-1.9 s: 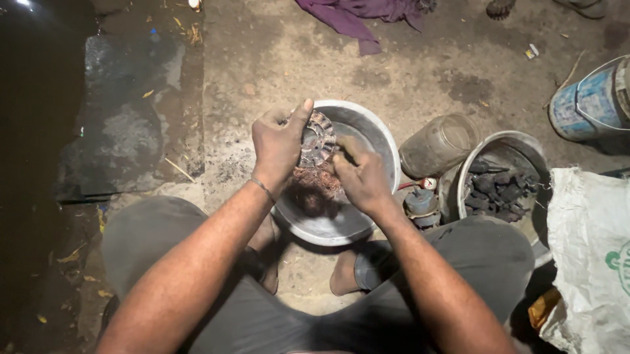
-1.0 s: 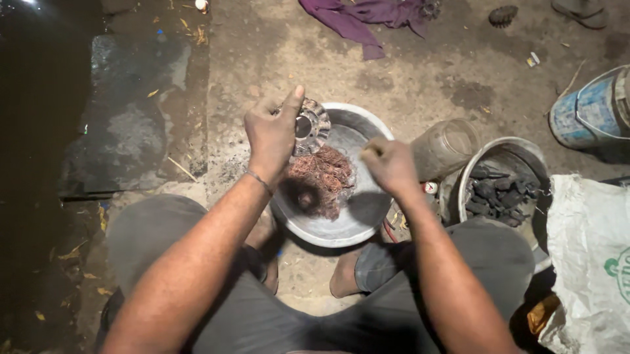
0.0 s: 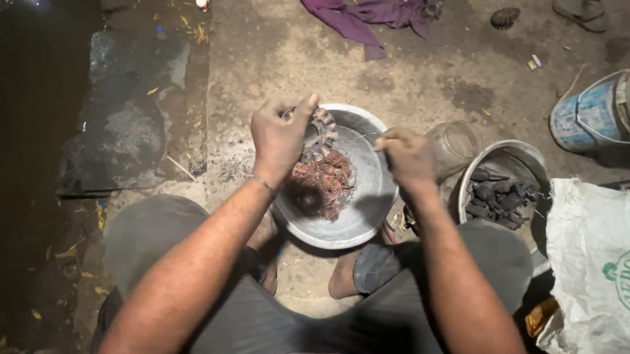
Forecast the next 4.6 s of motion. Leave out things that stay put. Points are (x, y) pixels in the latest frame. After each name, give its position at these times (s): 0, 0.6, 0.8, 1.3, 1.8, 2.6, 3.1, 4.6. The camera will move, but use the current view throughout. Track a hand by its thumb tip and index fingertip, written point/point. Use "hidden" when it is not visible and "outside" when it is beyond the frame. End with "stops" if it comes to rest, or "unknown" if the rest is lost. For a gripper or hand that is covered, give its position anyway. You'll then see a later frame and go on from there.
round slotted metal motor stator: (312, 132) (315, 133) (321, 141) (319, 136) (312, 132) (318, 137) (316, 132) (319, 140)
thin copper wire strand: (370, 145) (339, 160) (343, 159) (351, 159) hidden hidden (359, 154) hidden
left hand: (312, 96)/(296, 121) (319, 103)/(300, 121) (329, 110)/(310, 119) (322, 104)/(309, 124) (317, 104)/(295, 118) (314, 103)/(309, 130) (316, 100)/(308, 116) (313, 104)/(310, 127)
right hand: (381, 147)/(371, 148) (355, 156)/(347, 155) (344, 168)/(340, 166) (356, 160)/(355, 161) (342, 173)/(341, 154) (347, 161)/(340, 158) (377, 153)/(368, 151) (346, 156)/(340, 150)

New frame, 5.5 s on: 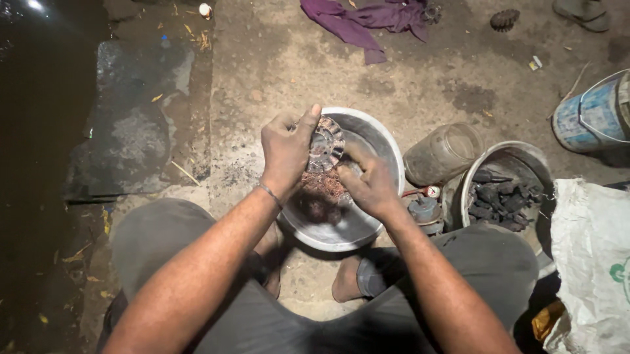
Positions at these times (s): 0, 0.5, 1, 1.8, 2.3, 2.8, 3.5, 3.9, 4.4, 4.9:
round slotted metal motor stator: (321, 144) (320, 136) (318, 138) (313, 133) (320, 143) (320, 139) (322, 139) (317, 133) (308, 130) (319, 139)
thin copper wire strand: hidden (353, 153) (347, 156) (337, 160) hidden hidden (359, 148) (355, 157) hidden hidden
left hand: (317, 110)/(310, 134) (322, 108)/(308, 117) (322, 110)/(303, 129) (309, 101)/(300, 126) (314, 108)/(311, 130) (316, 104)/(304, 135) (321, 106)/(310, 125) (312, 100)/(300, 124) (304, 95)/(296, 122) (311, 106)/(309, 128)
right hand: (343, 173)/(339, 152) (364, 155)/(361, 156) (362, 152)/(360, 156) (350, 163)/(341, 160) (345, 167)/(342, 149) (349, 164)/(344, 163) (370, 149)/(361, 150) (370, 158)/(362, 162) (349, 178)/(348, 178) (343, 159)/(338, 153)

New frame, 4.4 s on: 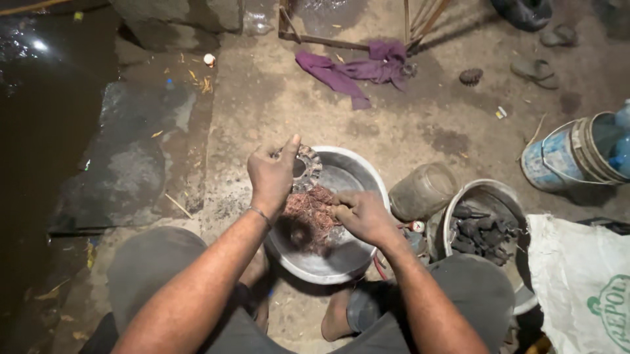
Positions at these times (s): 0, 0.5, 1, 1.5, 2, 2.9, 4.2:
round slotted metal motor stator: (300, 168) (309, 176) (307, 170) (311, 179) (305, 171) (316, 151) (306, 162)
thin copper wire strand: hidden hidden hidden (335, 192) (345, 187) (362, 179) (360, 173)
left hand: (297, 138)/(289, 161) (303, 147)/(300, 166) (302, 143)/(303, 159) (307, 148)/(302, 167) (294, 140)/(299, 155) (323, 131)/(303, 136) (310, 137)/(293, 150)
right hand: (337, 212)/(336, 213) (331, 195)/(326, 189) (343, 189)/(342, 186) (344, 194)/(347, 189) (343, 187)/(345, 189) (376, 184)/(375, 179) (375, 174)/(372, 170)

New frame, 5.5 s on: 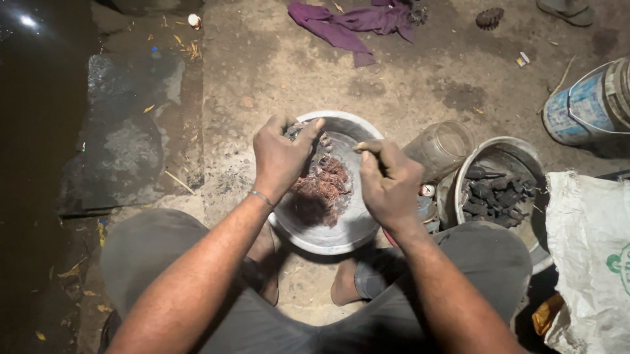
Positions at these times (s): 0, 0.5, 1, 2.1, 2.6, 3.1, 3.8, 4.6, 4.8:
round slotted metal motor stator: (309, 143) (299, 141) (238, 159) hidden hidden hidden hidden (247, 156) (247, 156)
thin copper wire strand: (350, 148) hidden hidden hidden hidden hidden (354, 195) (443, 167) (460, 187)
left hand: (317, 123)/(295, 136) (301, 113)/(284, 135) (246, 149)/(232, 149) (336, 173)/(327, 148) (352, 255)/(350, 230) (369, 256)/(368, 245) (347, 170)/(346, 163) (422, 228)/(435, 121) (462, 249)/(459, 212)
right hand: (372, 152)/(365, 146) (397, 143)/(394, 136) (416, 144)/(415, 139) (432, 123)/(440, 140) (438, 127)/(451, 125) (378, 227)/(393, 174) (360, 210)/(369, 217) (438, 143)/(462, 137) (537, 155)/(562, 142)

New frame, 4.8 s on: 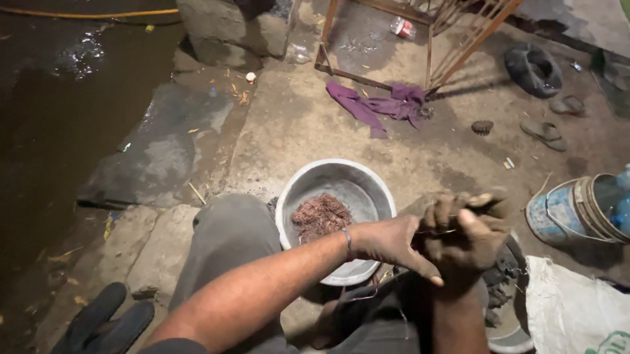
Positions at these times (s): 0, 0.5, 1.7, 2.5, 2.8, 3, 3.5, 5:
thin copper wire strand: (429, 234) (425, 254) (373, 143) (371, 183) (354, 151) (304, 125) (351, 178) (322, 129)
left hand: (429, 281)/(431, 260) (427, 276)/(462, 231) (387, 142)/(380, 142) (382, 190)/(365, 179) (357, 123)/(364, 135) (291, 83)/(307, 99) (366, 191)/(354, 173) (346, 125)/(329, 118)
right hand: (464, 215)/(475, 210) (488, 195)/(505, 202) (396, 172)/(405, 160) (390, 186)/(391, 194) (380, 182)/(378, 193) (327, 211)/(330, 218) (389, 173)/(388, 172) (304, 228)/(308, 240)

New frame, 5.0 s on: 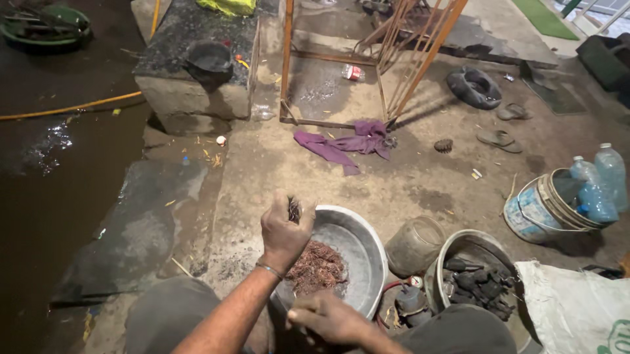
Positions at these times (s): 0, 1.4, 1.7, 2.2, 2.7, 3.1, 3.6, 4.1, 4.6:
thin copper wire strand: (293, 210) (348, 250) (348, 247) (357, 256) (348, 243) (318, 217) (349, 228) (333, 221) (349, 232)
left hand: (315, 204)/(298, 201) (352, 248)/(353, 242) (348, 229)/(353, 237) (350, 235)/(345, 240) (341, 235)/(338, 234) (323, 203)/(323, 202) (360, 226)/(355, 219) (346, 222)/(347, 212) (346, 216)/(348, 214)
right hand: (295, 311)/(301, 322) (358, 251)/(354, 240) (367, 241)/(362, 235) (379, 238)/(376, 232) (362, 255)/(358, 247) (342, 277)/(330, 267) (358, 258)/(356, 252) (337, 271)/(333, 270) (338, 271)/(332, 265)

